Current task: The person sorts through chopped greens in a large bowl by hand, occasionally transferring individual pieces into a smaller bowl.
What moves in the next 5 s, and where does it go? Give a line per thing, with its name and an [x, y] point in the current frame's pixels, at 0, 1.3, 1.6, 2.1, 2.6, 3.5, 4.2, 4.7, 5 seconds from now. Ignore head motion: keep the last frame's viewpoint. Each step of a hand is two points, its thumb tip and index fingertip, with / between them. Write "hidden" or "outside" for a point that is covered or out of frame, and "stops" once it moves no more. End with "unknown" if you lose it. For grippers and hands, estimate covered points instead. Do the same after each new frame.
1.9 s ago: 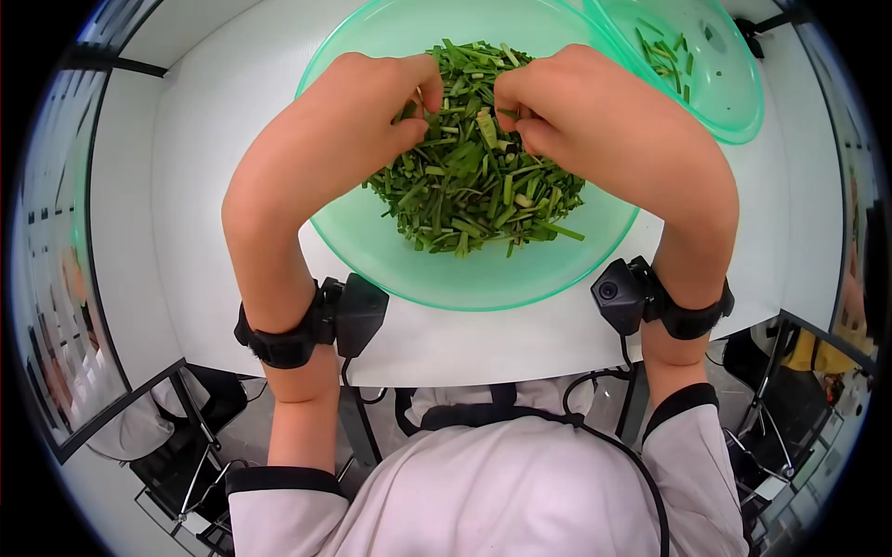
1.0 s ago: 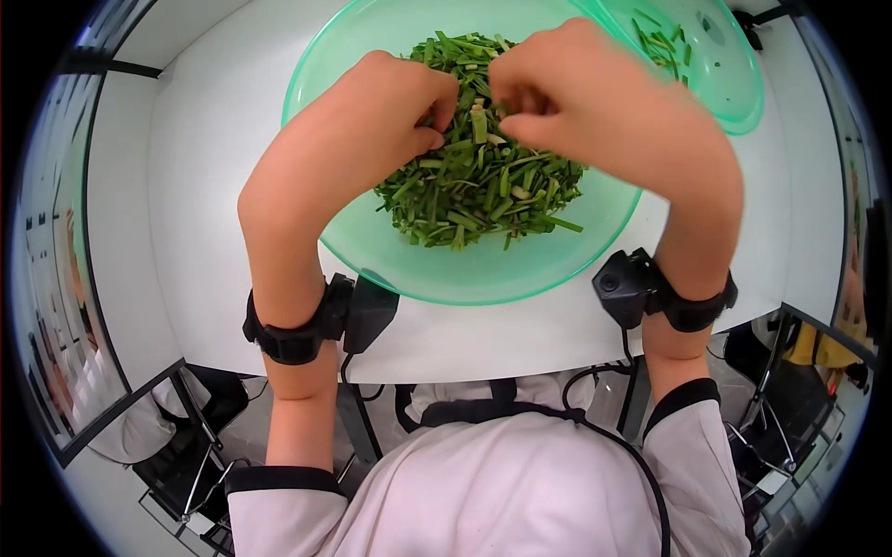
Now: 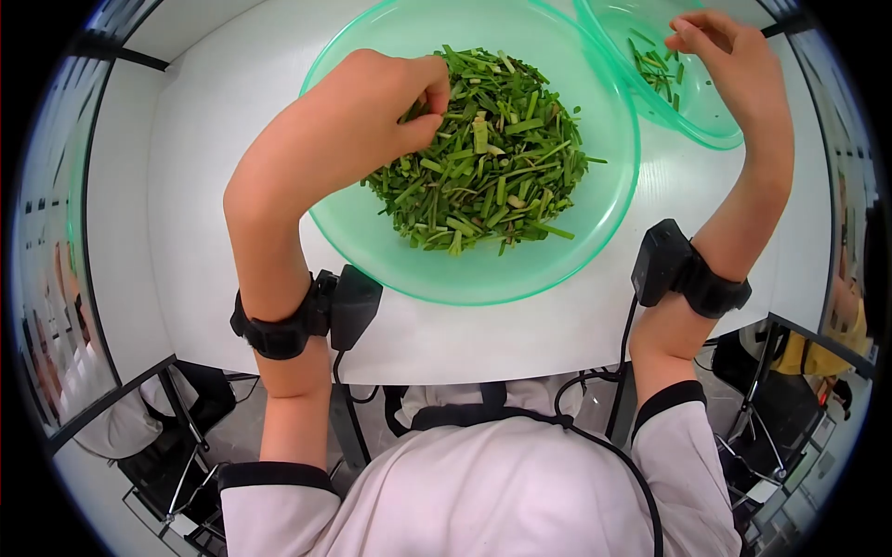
large green bowl of chopped greens: [468, 149] [468, 149] [468, 149] [468, 149] [468, 149] [479, 191] [477, 210] stops
small green leaf piece: hidden [492, 77] [658, 16] hidden hidden hidden hidden hidden hidden
left hand: [425, 122]/[417, 109] [467, 74]/[468, 54] [422, 79]/[430, 63] [426, 111]/[437, 88] [436, 102]/[436, 87] [408, 78]/[426, 23] [418, 85]/[438, 33] [413, 95]/[448, 31] [407, 96]/[450, 29]
right hand: [685, 32]/[685, 25] [457, 108]/[467, 117] [609, 25]/[613, 22] [605, 59]/[609, 35] [583, 38]/[591, 19] outside outside outside outside

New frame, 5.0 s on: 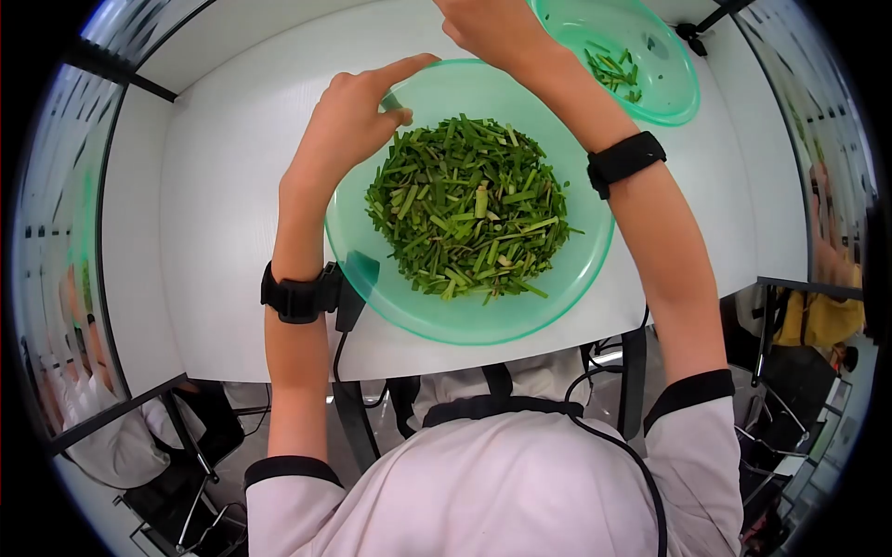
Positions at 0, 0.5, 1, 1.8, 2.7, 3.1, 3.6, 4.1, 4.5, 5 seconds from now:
large green bowl of chopped greens: [468, 202] [468, 203] [467, 203] [475, 207] [445, 185] stops
left hand: [400, 117]/[430, 60] [403, 115]/[433, 61] [406, 113]/[432, 57] [408, 119]/[436, 64] [379, 104]/[389, 52] [349, 56]/[348, 59] [330, 28]/[319, 38] [336, 24]/[339, 28] [336, 27]/[334, 39] [353, 20]/[362, 27]
right hand: [448, 20]/[454, 16] outside outside [470, 97]/[450, 92] [509, 166]/[511, 155] [483, 92]/[482, 81] [477, 81]/[471, 55] [493, 72]/[472, 55] [488, 74]/[478, 68] [487, 64]/[483, 58]

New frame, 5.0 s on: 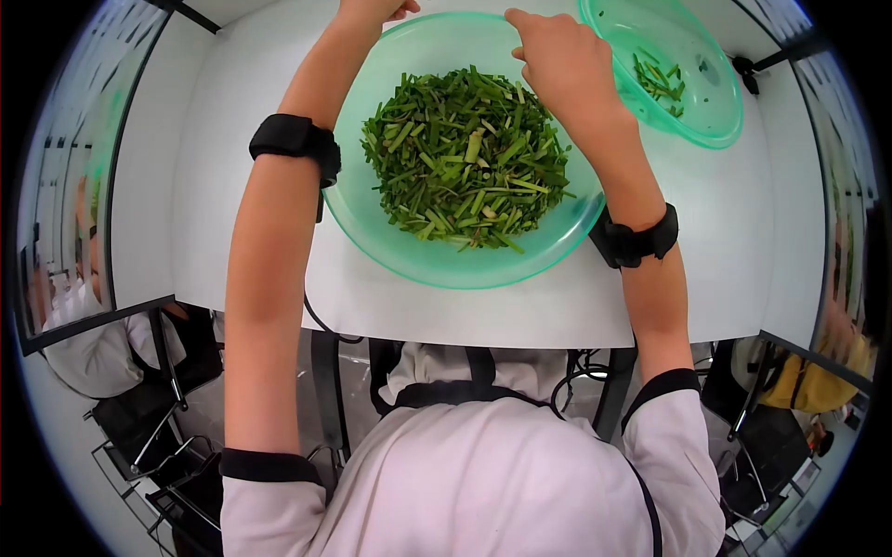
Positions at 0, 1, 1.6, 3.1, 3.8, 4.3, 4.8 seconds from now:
large green bowl of chopped greens: [464, 152] [454, 157] [490, 136] stops
left hand: outside [446, 28]/[449, 31] [436, 127]/[459, 104] [413, 133]/[425, 117] [416, 100]/[429, 89] [427, 112]/[453, 94] [418, 96]/[416, 88]
right hand: [534, 44]/[531, 37] [539, 72]/[544, 50] [592, 77]/[591, 45] [540, 145]/[546, 118] [572, 114]/[571, 105] [544, 151]/[547, 147] [535, 176]/[540, 161]

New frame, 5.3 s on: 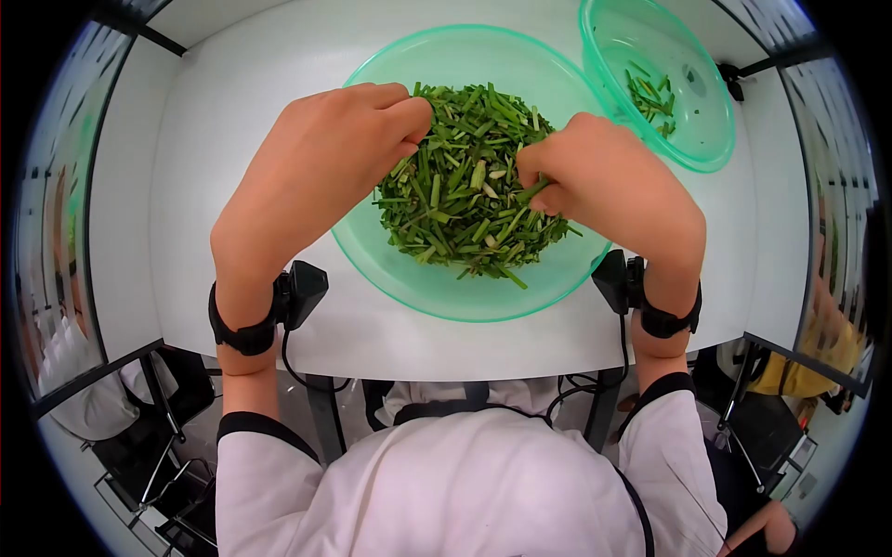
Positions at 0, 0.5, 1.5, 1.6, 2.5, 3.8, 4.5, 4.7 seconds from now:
left hand: [399, 141]/[397, 134] [413, 158]/[408, 151] [442, 163]/[455, 88] [441, 163]/[453, 83] [400, 234]/[442, 193] [432, 139]/[449, 112] [440, 160]/[412, 155] [444, 199]/[435, 177]
right hand: [541, 191]/[541, 179] [684, 76]/[680, 60] [486, 158]/[466, 85] [485, 159]/[463, 85] [555, 229]/[529, 193] [556, 154]/[561, 143] [503, 190]/[517, 173] [525, 164]/[531, 150]

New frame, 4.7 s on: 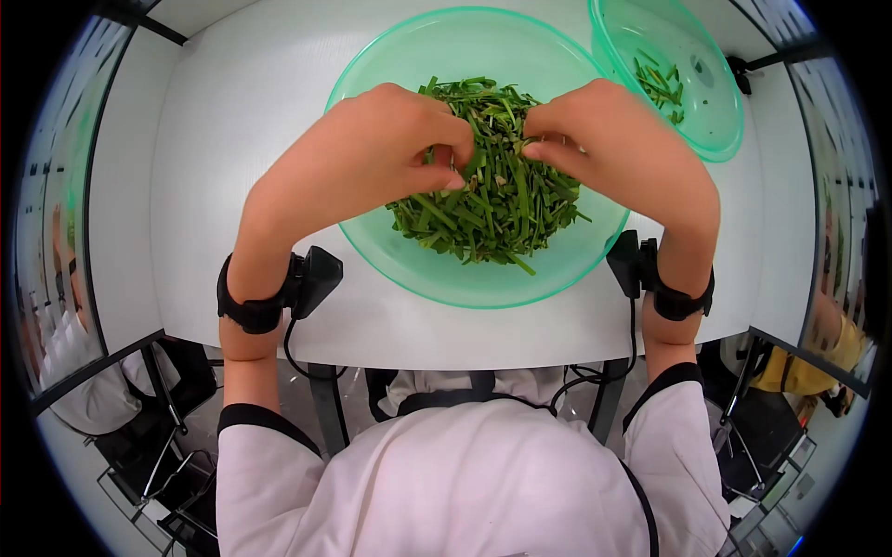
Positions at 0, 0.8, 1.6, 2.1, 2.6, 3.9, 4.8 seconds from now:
long green leaf strip: hidden [467, 133] [462, 99] [466, 77] [462, 78] hidden hidden
short green leaf strip: hidden hidden [510, 101] [501, 96] [498, 66] hidden hidden
left hand: [451, 181]/[441, 159] [456, 156]/[462, 139] [448, 83]/[451, 49] [453, 89]/[453, 37] [451, 92]/[454, 52] [451, 89]/[445, 81] [445, 142]/[441, 128]
right hand: [535, 147]/[541, 132] [519, 179]/[538, 159] [516, 122]/[526, 112] [504, 130]/[511, 116] [506, 99]/[487, 85] [525, 172]/[521, 154] [506, 185]/[504, 174]

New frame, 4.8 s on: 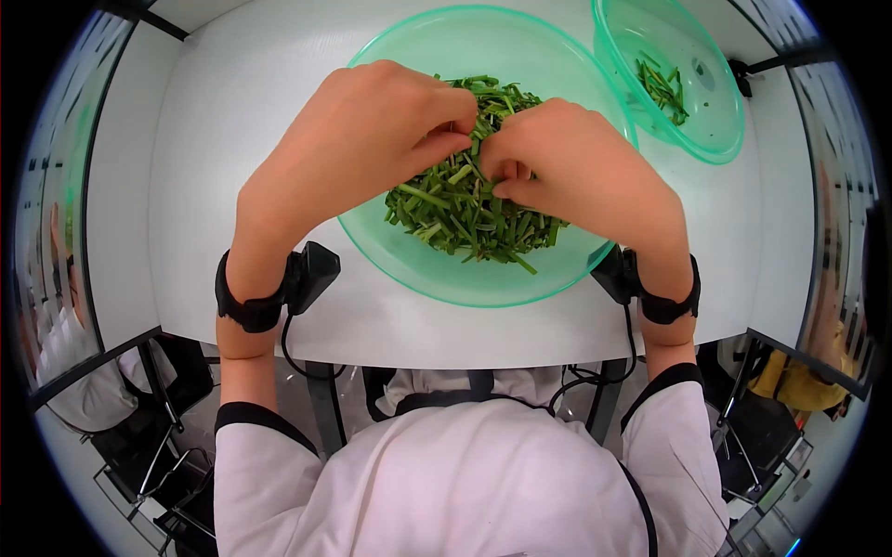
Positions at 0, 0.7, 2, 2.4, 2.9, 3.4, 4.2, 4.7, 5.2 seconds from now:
left hand: [448, 140]/[445, 127] [454, 138]/[454, 131] [477, 172]/[488, 159] [469, 180]/[476, 163] [451, 177]/[463, 162] [454, 140]/[460, 125] [459, 149]/[458, 137] [470, 159]/[472, 145] [445, 120]/[465, 108]
right hand: [509, 185]/[506, 174] [552, 118]/[545, 114] [683, 70]/[679, 47] [578, 173]/[571, 153] [566, 157]/[564, 150] [551, 126]/[544, 120] [507, 160]/[518, 142] [493, 168]/[504, 145] [529, 143]/[527, 130]

